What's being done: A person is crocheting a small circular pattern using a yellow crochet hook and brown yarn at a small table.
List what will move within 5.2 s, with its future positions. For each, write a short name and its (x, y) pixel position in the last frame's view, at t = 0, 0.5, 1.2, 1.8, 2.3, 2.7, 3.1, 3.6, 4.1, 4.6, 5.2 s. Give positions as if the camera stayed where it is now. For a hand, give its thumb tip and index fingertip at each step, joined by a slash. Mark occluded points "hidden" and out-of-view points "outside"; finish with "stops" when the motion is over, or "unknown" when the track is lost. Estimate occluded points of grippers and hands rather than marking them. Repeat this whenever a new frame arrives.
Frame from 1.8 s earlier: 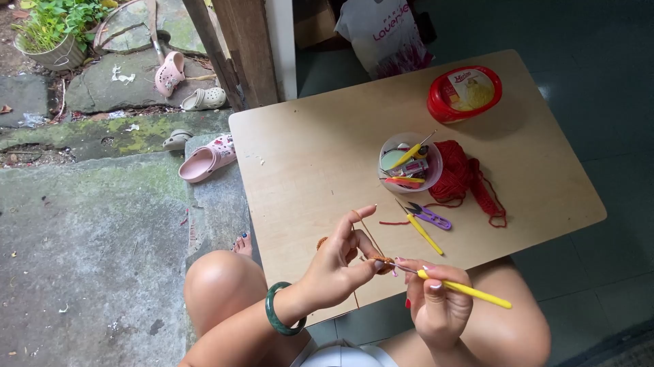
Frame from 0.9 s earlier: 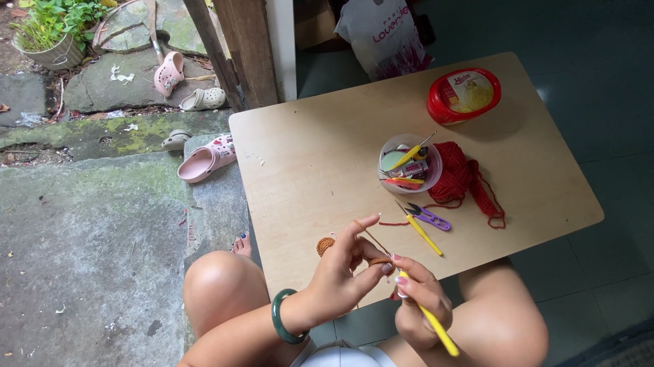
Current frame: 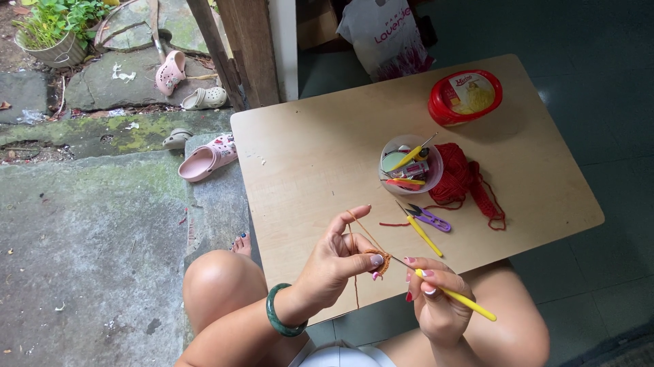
yellow crochet hook: (446, 291) (449, 277) (446, 273) (446, 270) (453, 270) (457, 282) (446, 311) (423, 321) (436, 316) (440, 315) (442, 300)
brown crochet circle with pink stitch marker: (379, 264) (379, 266) (374, 266) (393, 269) (389, 274) (386, 276) (387, 269) (394, 279) (391, 268) (392, 281) (389, 274)
left hand: (380, 259)/(370, 210) (381, 261)/(376, 215) (374, 271)/(383, 227) (387, 267)/(380, 217) (385, 263)/(377, 218) (381, 264)/(372, 223) (380, 263)/(370, 223) (391, 280)/(379, 221) (385, 270)/(367, 205) (384, 280)/(377, 214) (384, 268)/(376, 213)
right hand: (427, 283)/(425, 279) (436, 278)/(430, 270) (436, 275)/(428, 269) (430, 270)/(424, 264) (441, 271)/(435, 268) (437, 281)/(435, 275) (422, 294)/(421, 290) (405, 288)/(403, 290) (417, 289)/(412, 292) (421, 299)/(418, 300) (423, 292)/(420, 287)

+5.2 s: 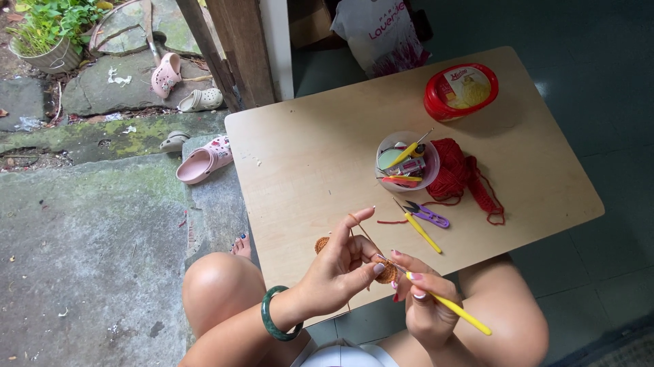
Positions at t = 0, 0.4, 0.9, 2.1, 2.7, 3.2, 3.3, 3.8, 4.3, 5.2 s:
yellow crochet hook: (439, 298) (414, 315) (439, 292) (438, 285) (438, 266) (453, 283) (454, 291) (445, 309) (424, 320) (448, 305)
right hand: (421, 290)/(418, 285) (396, 288)/(393, 287) (419, 285)/(418, 279) (415, 281)/(413, 275) (428, 269)/(423, 263) (433, 283)/(430, 280) (432, 289)/(430, 288) (423, 299)/(419, 292) (406, 304)/(410, 296) (429, 298)/(424, 287)

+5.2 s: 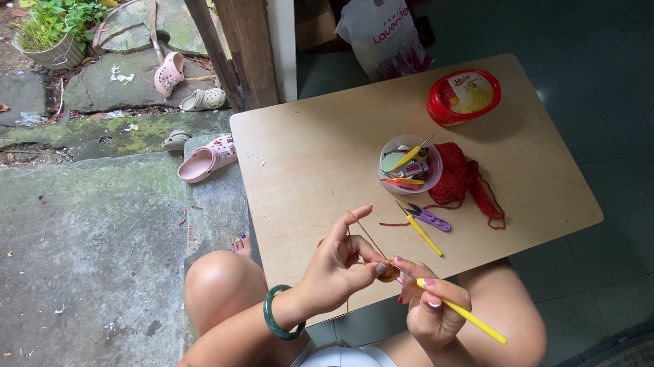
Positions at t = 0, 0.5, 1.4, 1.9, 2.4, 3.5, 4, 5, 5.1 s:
yellow crochet hook: (452, 305) (422, 326) (430, 313) (437, 301) (445, 296) (451, 286) (438, 286) (458, 287) (456, 292)
brown crochet circle with pink stitch marker: (387, 271) (376, 267) (389, 271) (391, 273) (377, 266) (373, 267) (385, 275) (383, 272) (382, 271)
left hand: (383, 270)/(370, 210) (372, 259)/(369, 219) (386, 269)/(376, 214) (386, 273)/(378, 211) (381, 266)/(369, 208) (377, 268)/(373, 217) (389, 277)/(381, 224) (380, 265)/(371, 222) (379, 264)/(370, 222)
right hand: (433, 298)/(428, 287) (401, 303)/(402, 298) (410, 289)/(405, 290) (419, 286)/(415, 290) (425, 286)/(425, 287) (435, 284)/(431, 280) (418, 284)/(414, 277) (433, 283)/(433, 279) (432, 286)/(431, 284)

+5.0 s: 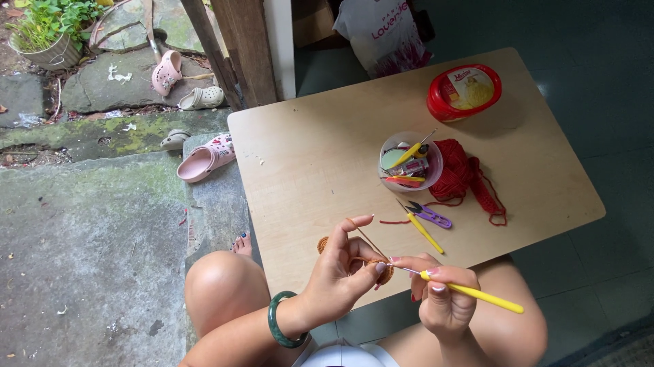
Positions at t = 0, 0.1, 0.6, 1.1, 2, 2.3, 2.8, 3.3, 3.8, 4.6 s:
yellow crochet hook: (459, 287) (457, 293) (428, 322) (450, 310) (429, 308) (421, 314) (446, 296) (453, 282) (442, 288) (461, 290)
left hand: (380, 265)/(371, 221) (379, 264)/(370, 222) (391, 272)/(376, 226) (385, 274)/(379, 215) (385, 266)/(378, 215) (391, 283)/(388, 226) (383, 265)/(375, 214) (381, 270)/(380, 224) (392, 279)/(391, 233) (382, 266)/(380, 228)
right hand: (434, 284)/(433, 280) (433, 287)/(432, 285) (406, 297)/(411, 293) (427, 294)/(428, 292) (411, 292)/(406, 287) (405, 296)/(401, 298) (426, 284)/(428, 285) (438, 283)/(435, 278) (422, 288)/(420, 278) (442, 289)/(438, 284)

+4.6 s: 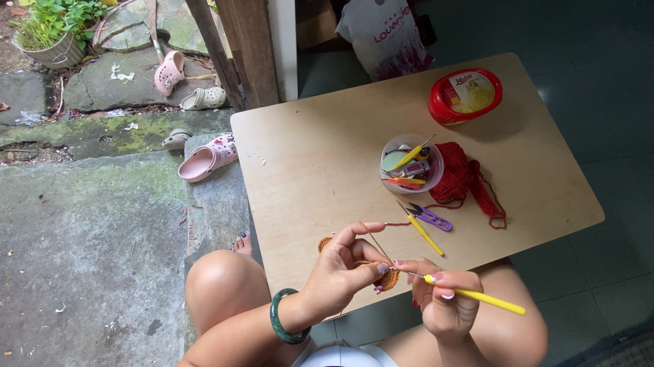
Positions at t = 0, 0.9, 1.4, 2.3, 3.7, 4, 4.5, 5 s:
yellow crochet hook: (462, 291) (428, 321) (460, 302) (430, 312) (446, 279) (447, 273) (460, 272) (458, 302)
left hand: (383, 266)/(382, 229) (391, 274)/(380, 229) (385, 276)/(384, 220) (394, 287)/(394, 232) (389, 275)/(390, 235) (390, 273)/(389, 231) (388, 271)/(390, 234) (384, 267)/(381, 233)
right hand: (443, 290)/(439, 284) (409, 294)/(412, 293) (438, 297)/(438, 289) (409, 297)/(407, 303) (427, 282)/(421, 276) (434, 274)/(427, 268) (449, 275)/(443, 272) (433, 294)/(429, 290)

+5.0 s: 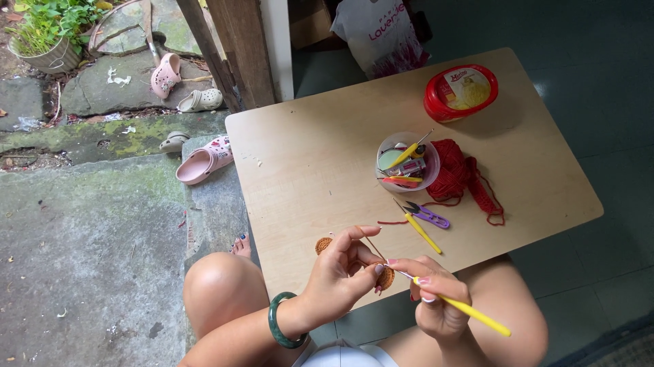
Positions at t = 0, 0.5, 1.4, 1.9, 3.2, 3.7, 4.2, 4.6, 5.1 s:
yellow crochet hook: (454, 302) (429, 325) (450, 288) (408, 318) (444, 273) (446, 267) (459, 281) (444, 314) (438, 303)
left hand: (380, 267)/(377, 233) (387, 273)/(376, 231) (379, 262)/(378, 222) (386, 272)/(383, 225) (386, 273)/(391, 242) (384, 271)/(389, 242) (381, 273)/(386, 249) (384, 269)/(381, 238) (383, 276)/(391, 236)
right hand: (429, 294)/(425, 289) (407, 305)/(414, 299) (437, 286)/(429, 280) (389, 292)/(389, 288) (432, 276)/(426, 269) (443, 268)/(432, 265) (444, 283)/(437, 278) (420, 300)/(420, 295) (414, 286)/(413, 288)

